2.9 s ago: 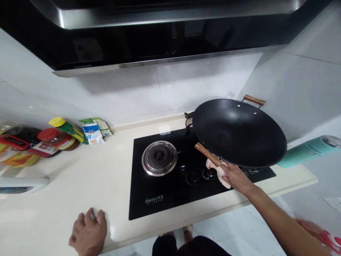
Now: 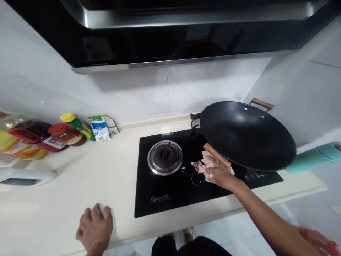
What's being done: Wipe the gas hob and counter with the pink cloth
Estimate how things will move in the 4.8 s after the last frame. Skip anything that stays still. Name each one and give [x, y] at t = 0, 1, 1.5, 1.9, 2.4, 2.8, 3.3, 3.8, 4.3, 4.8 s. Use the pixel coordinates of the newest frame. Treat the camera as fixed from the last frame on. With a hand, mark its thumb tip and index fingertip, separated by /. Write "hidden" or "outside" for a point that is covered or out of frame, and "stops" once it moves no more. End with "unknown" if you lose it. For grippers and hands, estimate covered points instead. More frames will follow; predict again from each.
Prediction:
pink cloth: [212, 166] hidden hidden [211, 162] [221, 189] [202, 171] [186, 154] [184, 145] [144, 151] [175, 181]

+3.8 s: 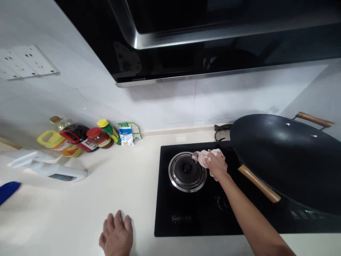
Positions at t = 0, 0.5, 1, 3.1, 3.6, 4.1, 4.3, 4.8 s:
pink cloth: [208, 159] [166, 161] [199, 200] hidden [235, 233] [160, 244] [195, 222] [156, 224]
left hand: [125, 217]/[119, 212] [125, 217]/[119, 212] [125, 216]/[119, 212] [129, 210]/[121, 206] [128, 213]/[124, 210] [129, 219]/[125, 210] [132, 221]/[129, 209] [132, 221]/[129, 210]
right hand: [206, 158]/[208, 157] [162, 167]/[162, 163] [198, 206]/[193, 200] unknown

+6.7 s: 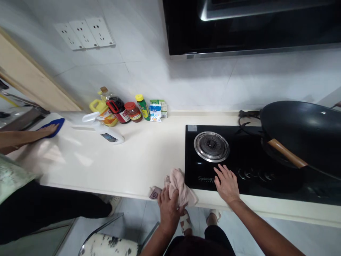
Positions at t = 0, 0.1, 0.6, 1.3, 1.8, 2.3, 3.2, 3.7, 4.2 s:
pink cloth: [176, 190] [182, 194] [202, 198] [148, 186] [181, 166] [207, 169] [219, 160] [237, 157] [254, 155]
left hand: [180, 204]/[178, 193] [181, 205]/[180, 194] [212, 215]/[209, 201] [154, 191]/[151, 185] [184, 165]/[183, 163] [221, 182]/[220, 175] [172, 165]/[171, 161] stops
right hand: [217, 176]/[214, 168] [217, 176]/[214, 168] [218, 176]/[213, 169] [218, 177]/[213, 169] [220, 177]/[214, 169] [226, 174]/[221, 167] [222, 164]/[218, 159] unknown

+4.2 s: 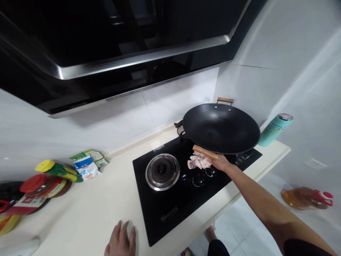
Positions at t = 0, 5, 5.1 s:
pink cloth: [200, 161] [121, 163] [122, 174]
left hand: [129, 229]/[128, 223] outside/[97, 254] outside/[96, 254]
right hand: [208, 157]/[205, 153] [115, 170]/[116, 165] unknown

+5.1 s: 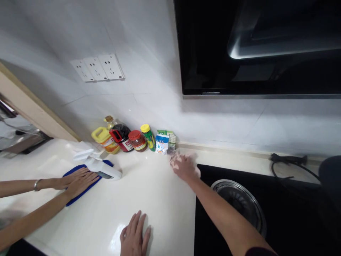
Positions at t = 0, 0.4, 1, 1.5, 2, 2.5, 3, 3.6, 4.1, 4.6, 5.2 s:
pink cloth: [185, 166] [166, 237] [186, 181] [202, 188] [198, 227] outside outside outside [153, 198] [191, 192] [147, 220]
left hand: [144, 231]/[145, 216] [141, 232]/[144, 218] [144, 229]/[145, 218] [144, 228]/[145, 216] [145, 226]/[145, 215] outside/[200, 240] outside outside/[136, 252] [156, 191]/[153, 183] [194, 192]/[193, 181] [149, 211]/[148, 201]

